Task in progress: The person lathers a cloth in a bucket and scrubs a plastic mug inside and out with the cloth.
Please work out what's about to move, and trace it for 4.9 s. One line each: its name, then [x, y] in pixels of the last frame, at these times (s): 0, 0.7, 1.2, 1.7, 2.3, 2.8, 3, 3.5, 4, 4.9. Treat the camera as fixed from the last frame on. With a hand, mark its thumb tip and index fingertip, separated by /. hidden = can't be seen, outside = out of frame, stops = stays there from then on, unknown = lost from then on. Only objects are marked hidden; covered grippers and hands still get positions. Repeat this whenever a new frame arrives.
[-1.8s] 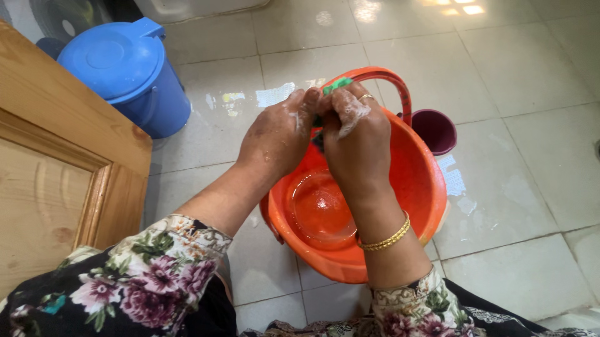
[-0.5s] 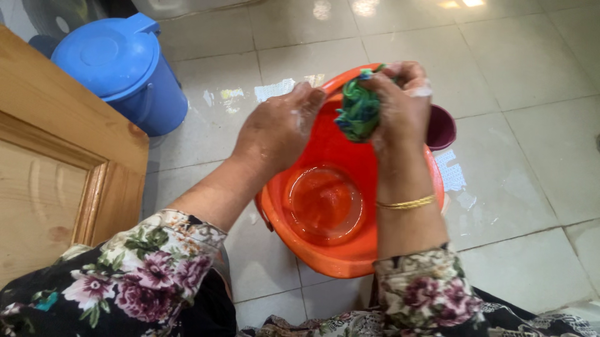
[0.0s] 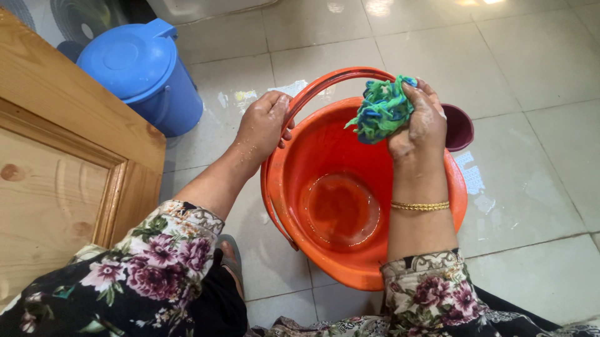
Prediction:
green and blue cloth: [382, 110] [312, 121] [321, 97] [306, 111] [309, 118] [312, 119] [316, 116] [315, 107] [300, 118] [298, 122]
left hand: [284, 97]/[294, 109] [287, 112]/[305, 110] [291, 110]/[307, 108] [288, 110]/[304, 113] [290, 100]/[303, 102] [304, 113]/[303, 106] [290, 111]/[291, 102] [288, 112]/[301, 114] [279, 109]/[297, 117] [271, 110]/[298, 128]
right hand: [409, 86]/[416, 78] [315, 100]/[320, 97] [320, 103]/[320, 91] [302, 139]/[299, 117] [308, 124]/[308, 115] [311, 124]/[305, 110] [313, 118]/[310, 110] [308, 113]/[307, 106] [292, 133]/[290, 127] [290, 138]/[287, 137]

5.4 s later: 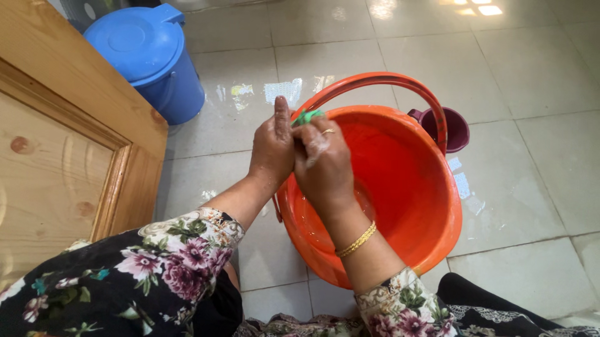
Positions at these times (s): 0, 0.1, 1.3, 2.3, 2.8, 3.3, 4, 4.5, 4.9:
orange plastic bucket: [371, 195] [371, 195] [349, 197] [362, 201] [353, 195] [356, 193] [339, 195] [353, 214] [348, 221]
green and blue cloth: [307, 120] [318, 111] [400, 120] [328, 130] [412, 131] [448, 145] [417, 146] [309, 110] [375, 125]
left hand: [283, 99]/[297, 133] [288, 101]/[301, 130] [298, 105]/[301, 120] [304, 106]/[303, 121] [300, 105]/[297, 119] [296, 107]/[282, 125] [278, 158]/[265, 138] [313, 144]/[308, 132] [309, 163]/[308, 142]
right hand: [296, 141]/[297, 134] [308, 125]/[312, 122] [404, 82]/[410, 83] [325, 112]/[327, 113] [430, 98]/[438, 104] [471, 130]/[484, 126] [409, 142]/[419, 136] [312, 124]/[307, 122] [381, 123]/[373, 128]

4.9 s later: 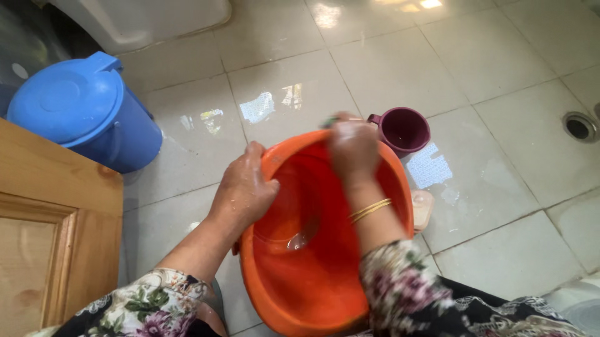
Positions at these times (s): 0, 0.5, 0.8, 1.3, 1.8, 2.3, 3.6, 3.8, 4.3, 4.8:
orange plastic bucket: [324, 229] [326, 240] [323, 231] [334, 236] [328, 223] [322, 184] [311, 188] [308, 188] [300, 196] [305, 182]
green and blue cloth: [331, 123] [298, 141] [375, 123] hidden hidden hidden [333, 98] [368, 103] [319, 97] [278, 91]
left hand: [270, 179]/[264, 156] [282, 181]/[280, 157] [291, 180]/[284, 154] [290, 178]/[284, 153] [283, 171]/[273, 148] [270, 154]/[264, 129] [266, 157]/[260, 142] [266, 160]/[255, 145] [253, 151]/[269, 107] [259, 146]/[267, 115]
right hand: [336, 119]/[330, 126] [312, 134]/[311, 140] [372, 117]/[371, 119] [366, 120]/[356, 127] [386, 122]/[382, 133] [277, 103]/[272, 99] [344, 101]/[341, 105] [381, 116]/[382, 118] [318, 89]/[324, 90] [271, 90]/[280, 94]

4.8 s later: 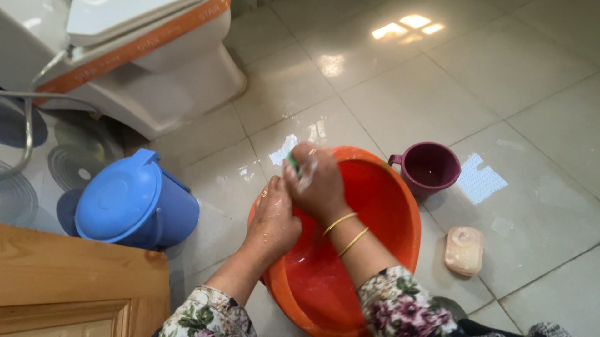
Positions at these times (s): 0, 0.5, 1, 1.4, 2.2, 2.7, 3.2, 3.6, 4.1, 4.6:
orange plastic bucket: [337, 242] [336, 247] [330, 252] [342, 265] [332, 247] [343, 245] [330, 236] [335, 232] [335, 216] [303, 152]
green and blue cloth: [293, 163] [289, 167] [317, 160] [339, 155] [309, 159] [324, 155] [371, 197] [400, 224] [448, 224] [485, 267]
left hand: [287, 214]/[290, 183] [290, 214]/[288, 186] [282, 226]/[285, 197] [284, 232]/[285, 202] [280, 217]/[279, 184] [300, 216]/[306, 183] [276, 209]/[273, 180] [285, 194]/[282, 169] [288, 186]/[282, 165] [254, 168]/[239, 166]
right hand: [288, 163]/[296, 165] [287, 182]/[284, 182] [369, 159]/[369, 165] [342, 158]/[341, 163] [312, 164]/[316, 164] [319, 166]/[320, 165] [393, 167]/[394, 175] [399, 221]/[414, 209] [456, 216]/[462, 211] [482, 262]/[484, 255]

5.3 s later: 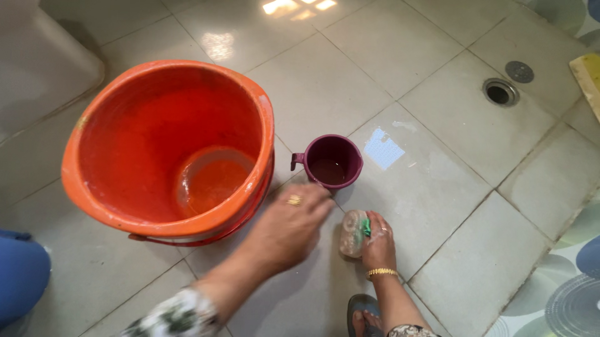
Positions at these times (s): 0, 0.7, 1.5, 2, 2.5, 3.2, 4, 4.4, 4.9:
green and blue cloth: [367, 227] [350, 231] [340, 235] [338, 240] [342, 263] [380, 235] [183, 163] [21, 207] [226, 118]
purple plastic mug: [332, 163] [330, 177] [252, 166] [236, 135] [344, 204] [315, 250] [208, 254] [154, 285] [98, 248]
pale pink soap bar: [353, 234] [337, 235] [326, 245] [330, 260] [339, 262] [338, 277] [337, 323] stops
left hand: [310, 228]/[324, 201] [326, 204]/[331, 201] [222, 163]/[222, 170] [159, 127]/[181, 128] [294, 165]/[306, 176] [302, 212]/[300, 219] [149, 192]/[162, 204] [15, 164]/[77, 172] outside
right hand: [369, 235]/[369, 213] [335, 251]/[349, 226] [318, 265]/[333, 232] [340, 235]/[333, 238] [334, 270]/[337, 253] [371, 230]/[368, 231] [202, 157]/[204, 147] [85, 249]/[41, 192] [215, 84]/[191, 87]

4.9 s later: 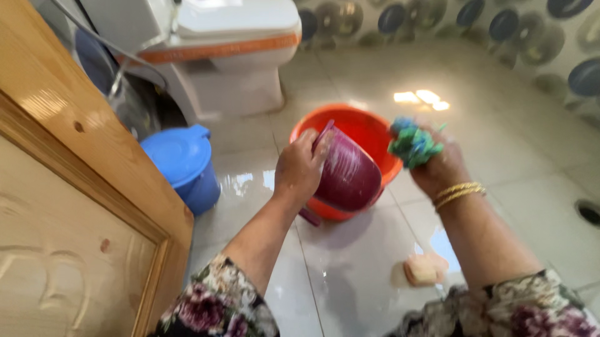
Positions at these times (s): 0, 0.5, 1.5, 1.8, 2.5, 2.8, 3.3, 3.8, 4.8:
green and blue cloth: [412, 143] [377, 153] [345, 160] [385, 143] [336, 163] [369, 143] [368, 147] [383, 144] [356, 165]
purple plastic mug: [345, 172] [367, 188] [352, 206] [356, 175] [343, 199] [358, 185] [359, 184] [369, 179] [328, 160]
left hand: [329, 134]/[318, 150] [358, 148]/[351, 162] [340, 129]/[339, 150] [317, 117]/[309, 152] [342, 132]/[324, 157] [336, 124]/[318, 156] [339, 127]/[323, 158] [350, 130]/[333, 165] [305, 118]/[299, 150]
right hand: [417, 129]/[403, 127] [369, 130]/[364, 117] [345, 144]/[351, 136] [362, 132]/[361, 124] [337, 153]/[340, 137] [357, 132]/[357, 116] [356, 131]/[353, 135] [360, 128]/[356, 134] [331, 184]/[355, 148]

